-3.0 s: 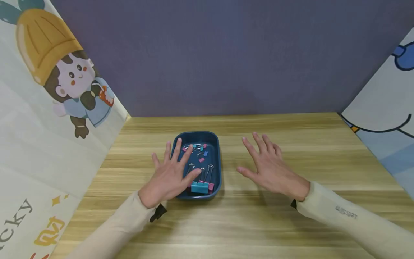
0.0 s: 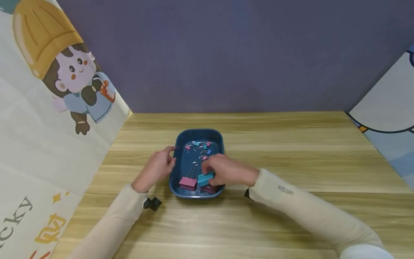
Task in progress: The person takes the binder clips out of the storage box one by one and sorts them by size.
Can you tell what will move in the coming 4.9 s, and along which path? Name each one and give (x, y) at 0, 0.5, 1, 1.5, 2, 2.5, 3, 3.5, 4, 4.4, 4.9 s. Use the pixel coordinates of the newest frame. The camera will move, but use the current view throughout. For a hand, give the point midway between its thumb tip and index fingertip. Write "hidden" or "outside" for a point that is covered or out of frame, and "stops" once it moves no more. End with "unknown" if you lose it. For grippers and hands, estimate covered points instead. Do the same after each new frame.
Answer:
large teal binder clip: (206, 179) (221, 154) (238, 148) (236, 153) stops
large pink binder clip: (188, 183) (188, 183) (188, 183) (188, 183) (188, 183) (188, 183) (188, 183) (188, 183) (188, 182) (188, 181) (198, 168)
right hand: (209, 182) (225, 158) (241, 151) (240, 154) (240, 150) (227, 146) (207, 160) (192, 177) (189, 185) (189, 185) (201, 170)

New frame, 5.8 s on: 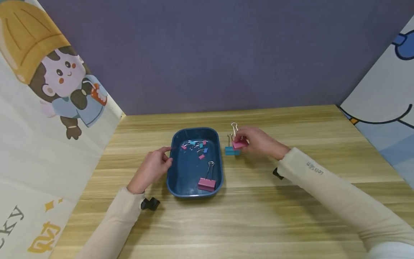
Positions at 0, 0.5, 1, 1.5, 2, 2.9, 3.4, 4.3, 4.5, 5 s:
large pink binder clip: (206, 184) (206, 184) (206, 184) (206, 184) (206, 184) (206, 184) (205, 184) (203, 181) (203, 180) (205, 171)
right hand: (239, 147) (246, 148) (245, 148) (245, 148) (226, 146) (203, 172) (204, 183) (204, 182) (204, 182) (208, 173)

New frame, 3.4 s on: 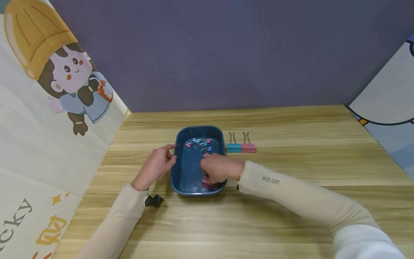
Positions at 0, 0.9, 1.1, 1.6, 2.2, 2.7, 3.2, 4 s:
large pink binder clip: (209, 183) (207, 179) (207, 178) (208, 169) (233, 148) (260, 141) (264, 145) (264, 147)
right hand: (208, 182) (208, 180) (207, 181) (212, 172) (235, 150) (260, 143) (265, 147) (262, 141)

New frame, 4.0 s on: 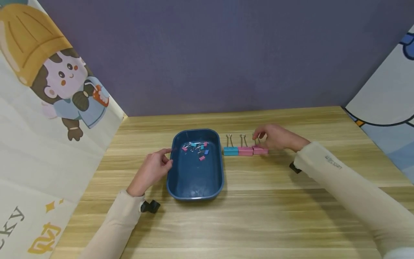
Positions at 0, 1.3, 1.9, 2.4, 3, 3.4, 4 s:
small pink binder clip: (202, 158) hidden hidden hidden hidden hidden (229, 169)
right hand: (258, 144) (202, 159) (204, 162) (201, 159) (231, 156) (232, 171) (230, 167)

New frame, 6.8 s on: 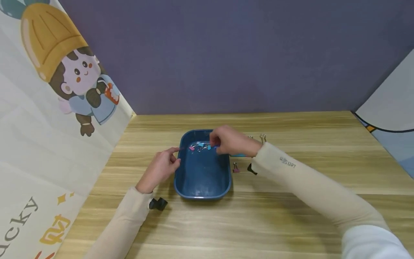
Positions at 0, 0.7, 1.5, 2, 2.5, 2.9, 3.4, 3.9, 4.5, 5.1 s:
small blue binder clip: hidden (242, 155) (243, 171) stops
small teal binder clip: (209, 147) (209, 147) (209, 147) (209, 147) (209, 147) (209, 147) (208, 152) (207, 156) (222, 159) (239, 161)
right hand: (216, 151) (244, 156) (245, 173) (244, 160) (219, 152) (211, 148) (210, 148) (210, 156) (214, 152) (241, 151)

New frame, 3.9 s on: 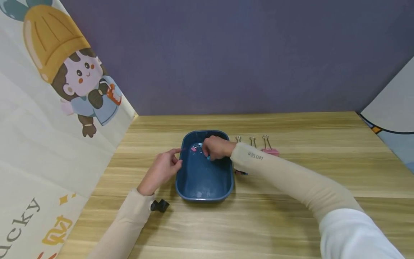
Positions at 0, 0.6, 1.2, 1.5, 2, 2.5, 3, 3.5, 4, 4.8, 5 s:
small teal binder clip: (208, 158) (224, 160) (241, 163) (250, 164) (252, 174) stops
right hand: (212, 157) (216, 154) (243, 153) (254, 165) (257, 176) (256, 175) (241, 155) (218, 149) (214, 151) (216, 157) (216, 157)

